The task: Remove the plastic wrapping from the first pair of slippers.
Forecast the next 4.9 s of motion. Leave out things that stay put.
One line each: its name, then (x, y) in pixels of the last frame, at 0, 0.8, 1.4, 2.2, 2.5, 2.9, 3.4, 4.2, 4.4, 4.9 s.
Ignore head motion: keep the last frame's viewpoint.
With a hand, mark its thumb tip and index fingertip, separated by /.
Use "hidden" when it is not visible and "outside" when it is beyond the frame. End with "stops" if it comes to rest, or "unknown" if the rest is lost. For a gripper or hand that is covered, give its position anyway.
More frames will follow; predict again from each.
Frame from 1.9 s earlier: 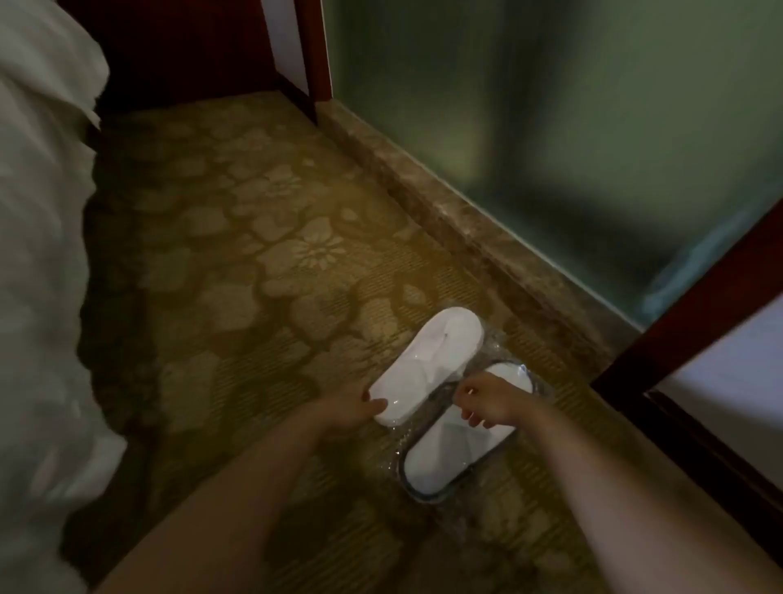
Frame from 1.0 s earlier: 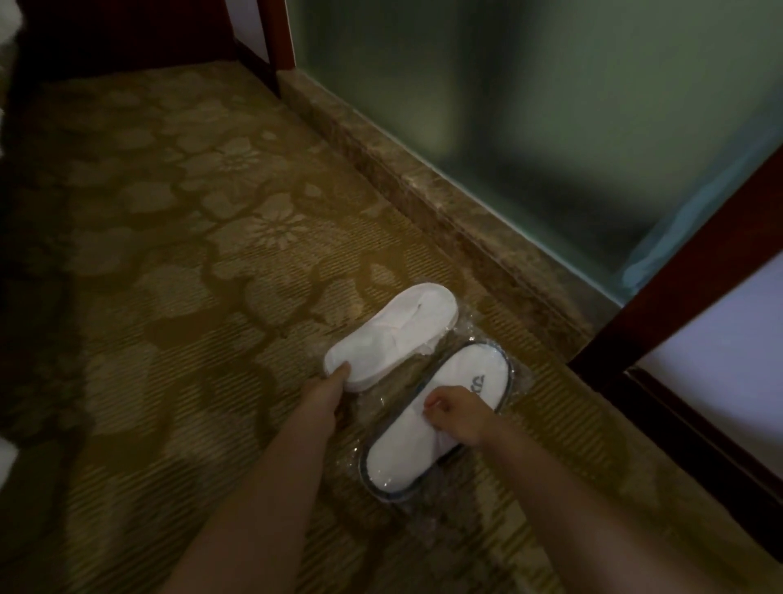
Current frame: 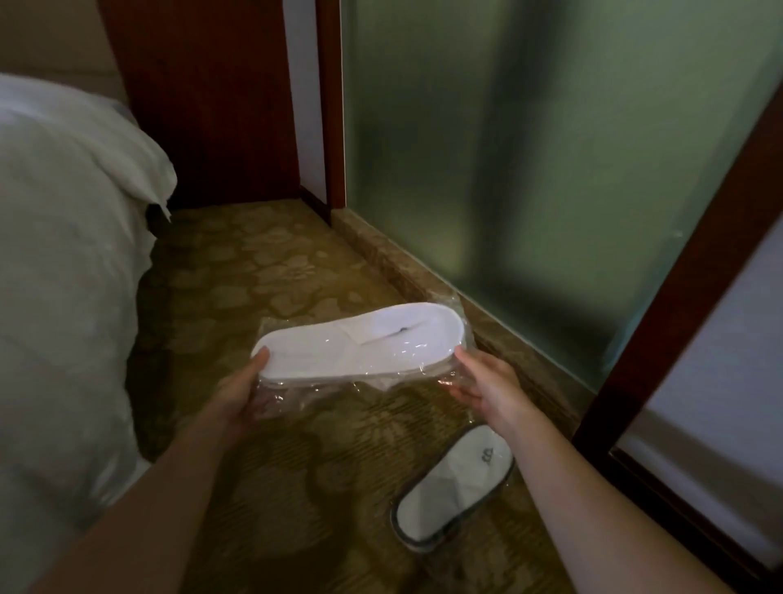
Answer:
white slipper: (361, 344) (312, 309) (320, 333) (310, 334) (313, 338) (322, 345) (327, 341) (328, 338) (334, 342) (346, 342)
white slipper: hidden (330, 338) (338, 360) (334, 366) (336, 372) (340, 383) (344, 382) (343, 378) (347, 382) (355, 380)
clear plastic wrapper: (361, 350) (313, 319) (317, 342) (315, 344) (321, 348) (320, 354) (331, 352) (325, 348) (329, 352) (337, 351)
left hand: (269, 351)/(285, 365) (337, 318)/(313, 327) (336, 338)/(316, 343) (332, 345)/(307, 344) (325, 350)/(311, 346) (321, 357)/(320, 354) (326, 352)/(320, 350) (289, 341)/(296, 350) (300, 348)/(298, 355) (300, 352)/(297, 356)
right hand: (453, 351)/(452, 350) (399, 336)/(435, 299) (402, 365)/(405, 361) (450, 344)/(460, 333) (439, 381)/(428, 381) (410, 386)/(402, 379) (418, 349)/(407, 353) (402, 340)/(396, 348) (395, 347)/(399, 351) (419, 341)/(418, 341)

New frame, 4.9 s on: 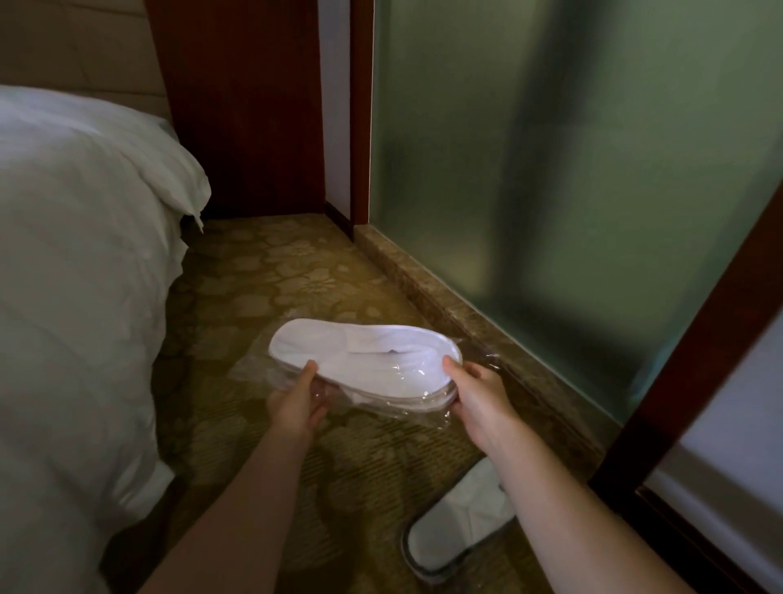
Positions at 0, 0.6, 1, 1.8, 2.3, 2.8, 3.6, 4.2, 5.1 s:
white slipper: (366, 358) (395, 377) (404, 368) (472, 382) (511, 363) (520, 386) (518, 406) (433, 416) (346, 477)
white slipper: (373, 397) (397, 404) (405, 394) (470, 400) (492, 376) (496, 409) (487, 428) (425, 444) (291, 463)
clear plastic wrapper: (357, 366) (374, 381) (379, 372) (286, 368) (319, 395) (389, 421) (402, 430) (413, 427) (413, 427)
left hand: (321, 365)/(317, 369) (310, 385)/(327, 390) (318, 373)/(331, 369) (252, 385)/(261, 370) (315, 403)/(317, 399) (390, 422)/(391, 419) (432, 412)/(436, 440) (364, 420)/(351, 422) (348, 413)/(342, 429)
right hand: (440, 360)/(439, 361) (464, 371)/(460, 375) (475, 362)/(479, 369) (565, 407)/(557, 417) (560, 409)/(564, 416) (561, 437)/(561, 438) (556, 445)/(554, 440) (501, 390)/(509, 393) (415, 389)/(425, 398)

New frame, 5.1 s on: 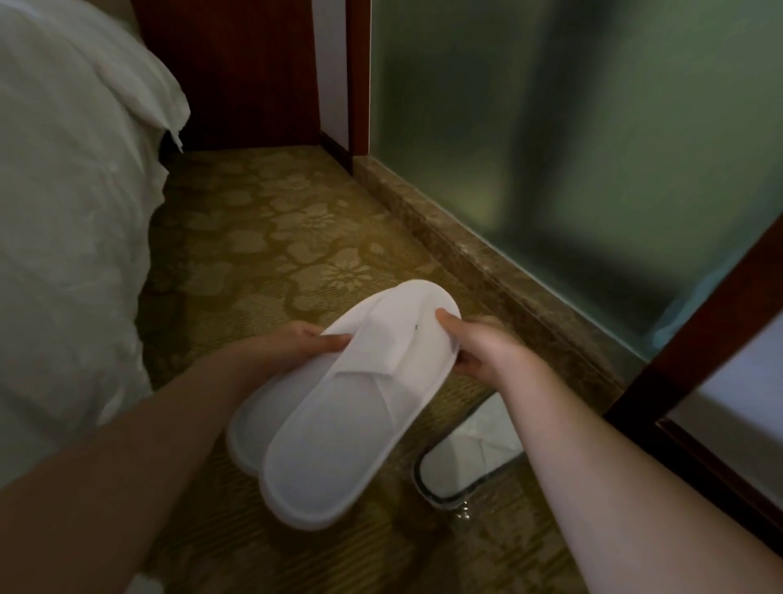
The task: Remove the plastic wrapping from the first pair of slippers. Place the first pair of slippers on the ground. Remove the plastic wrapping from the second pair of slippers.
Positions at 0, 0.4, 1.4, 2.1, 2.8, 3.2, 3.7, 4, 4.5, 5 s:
white slipper: (363, 402) (347, 410) (256, 550) (259, 548) (309, 538) stops
white slipper: (294, 392) (283, 381) (274, 452) (275, 452) (249, 463) stops
white slipper with dark trim: (477, 448) (477, 448) (477, 448) (477, 448) (477, 448) (484, 442) (500, 450) (519, 418) (424, 316) (405, 333)
white slipper with dark trim: hidden hidden hidden hidden hidden hidden (520, 505) (525, 473) (456, 361) (438, 379)
clear plastic wrapper: (477, 451) (477, 451) (477, 451) (477, 451) (477, 451) (486, 443) (502, 454) (522, 420) (428, 319) (412, 333)
left hand: (357, 339)/(351, 357) (292, 346)/(285, 336) (260, 418)/(262, 417) (268, 432)/(258, 424) (412, 424)/(396, 433) (464, 453)/(442, 428) (516, 452)/(485, 440) (518, 432)/(492, 395) (423, 323)/(411, 324) (407, 353)/(397, 338)
right hand: (431, 315)/(441, 327) (420, 347)/(425, 344) (355, 494)/(359, 494) (362, 492)/(373, 481) (460, 420)/(461, 431) (513, 448)/(517, 451) (521, 442)/(521, 446) (542, 421)/(542, 426) (455, 340)/(464, 337) (438, 330)/(457, 311)

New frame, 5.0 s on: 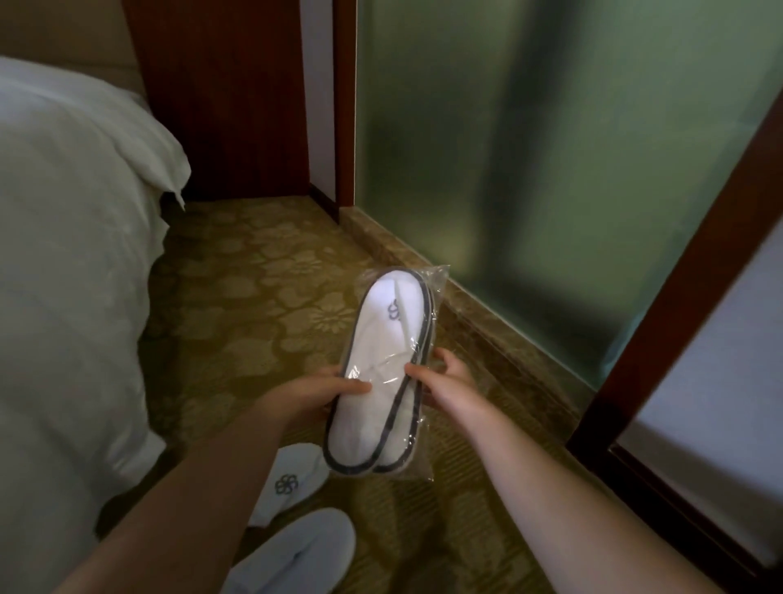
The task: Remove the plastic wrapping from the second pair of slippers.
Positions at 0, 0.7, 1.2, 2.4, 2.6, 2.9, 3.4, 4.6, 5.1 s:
white slipper with dark trim: (378, 371) (354, 396) (335, 421) (333, 434) (338, 436) (317, 442) (319, 440) (332, 447) (365, 384)
white slipper with dark trim: (407, 410) (396, 409) (366, 455) (348, 465) (351, 468) (329, 487) (328, 485) (343, 492) (381, 422)
clear plastic wrapper: (384, 371) (369, 394) (342, 424) (340, 434) (346, 436) (322, 442) (328, 438) (334, 448) (363, 387)
left hand: (379, 388)/(373, 375) (363, 333)/(351, 331) (367, 339)/(352, 331) (370, 358)/(363, 376) (379, 358)/(367, 380) (390, 384)/(366, 394) (388, 384)/(373, 387) (389, 394)/(377, 399) (385, 377)/(334, 345)
right hand: (405, 368)/(424, 351) (374, 397)/(379, 354) (400, 334)/(434, 280) (443, 335)/(433, 342) (467, 344)/(457, 344) (405, 356)/(416, 338) (448, 354)/(444, 361) (408, 394)/(407, 392) (438, 372)/(434, 375)

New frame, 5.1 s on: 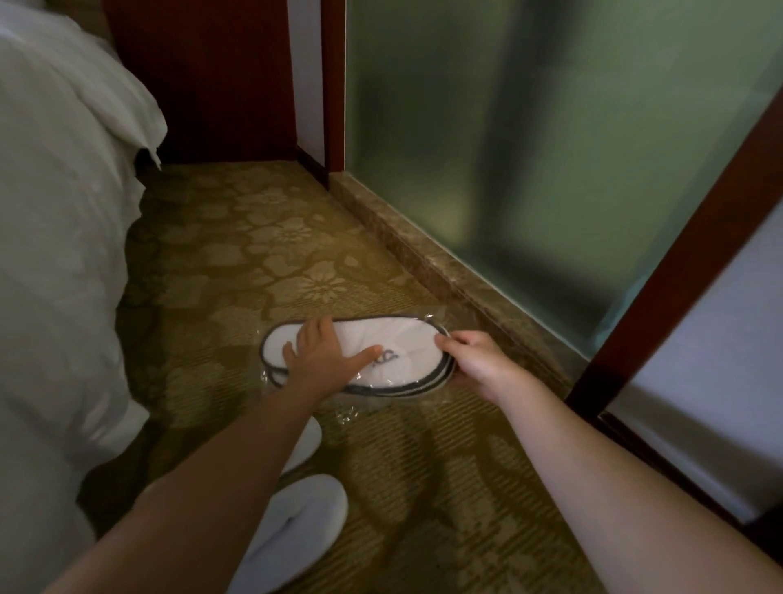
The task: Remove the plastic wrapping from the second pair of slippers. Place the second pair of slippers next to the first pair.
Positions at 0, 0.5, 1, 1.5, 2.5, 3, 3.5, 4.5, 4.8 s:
white slipper with dark trim: (357, 353) (364, 312) (387, 318) (473, 343) (524, 304) (509, 328) (485, 367) (371, 441) (357, 486)
white slipper with dark trim: (373, 391) (357, 347) (376, 349) (463, 367) (495, 320) (484, 344) (491, 401) (379, 522) (371, 580)
clear plastic wrapper: (355, 355) (348, 312) (352, 315) (304, 316) (432, 360) (460, 418) (462, 398) stops
left hand: (378, 345)/(324, 312) (337, 301)/(280, 332) (304, 308)/(290, 314) (264, 322)/(264, 324) (395, 381)/(392, 383) (438, 448)/(439, 446) (454, 398)/(472, 423) (381, 355)/(399, 371) (348, 409)/(354, 418)
right hand: (432, 340)/(429, 344) (455, 324)/(446, 328) (455, 331)/(458, 334) (538, 345)/(555, 357) (542, 341)/(560, 337) (535, 365)/(550, 357) (551, 351)/(567, 353) (438, 338)/(436, 352) (386, 394)/(404, 409)

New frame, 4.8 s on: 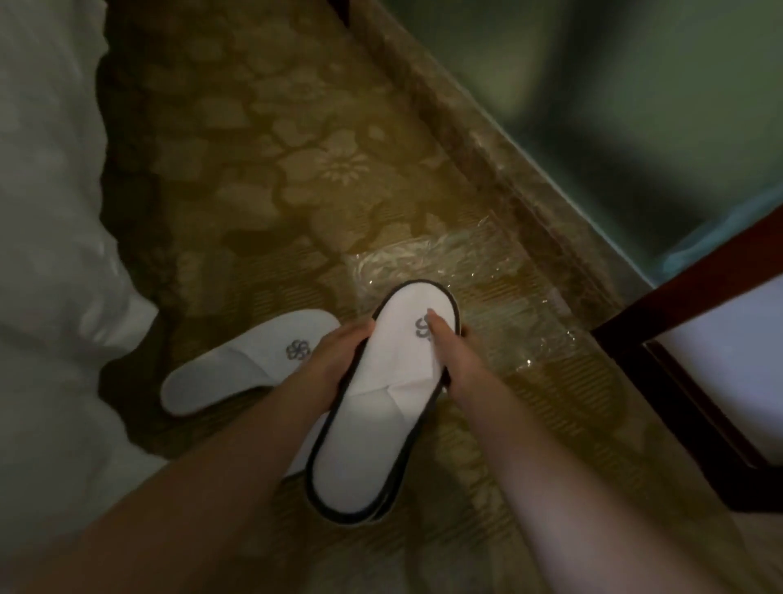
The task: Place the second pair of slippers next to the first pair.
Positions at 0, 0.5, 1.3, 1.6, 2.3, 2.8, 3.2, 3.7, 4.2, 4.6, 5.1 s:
white slipper with dark trim: (383, 398) (312, 474) hidden hidden hidden hidden hidden hidden hidden hidden hidden
white slipper with dark trim: (394, 484) (234, 414) hidden hidden hidden hidden hidden hidden hidden hidden hidden
left hand: (377, 322)/(382, 329) (275, 319)/(282, 351) unknown
right hand: (421, 309)/(437, 323) (357, 283)/(359, 353) unknown

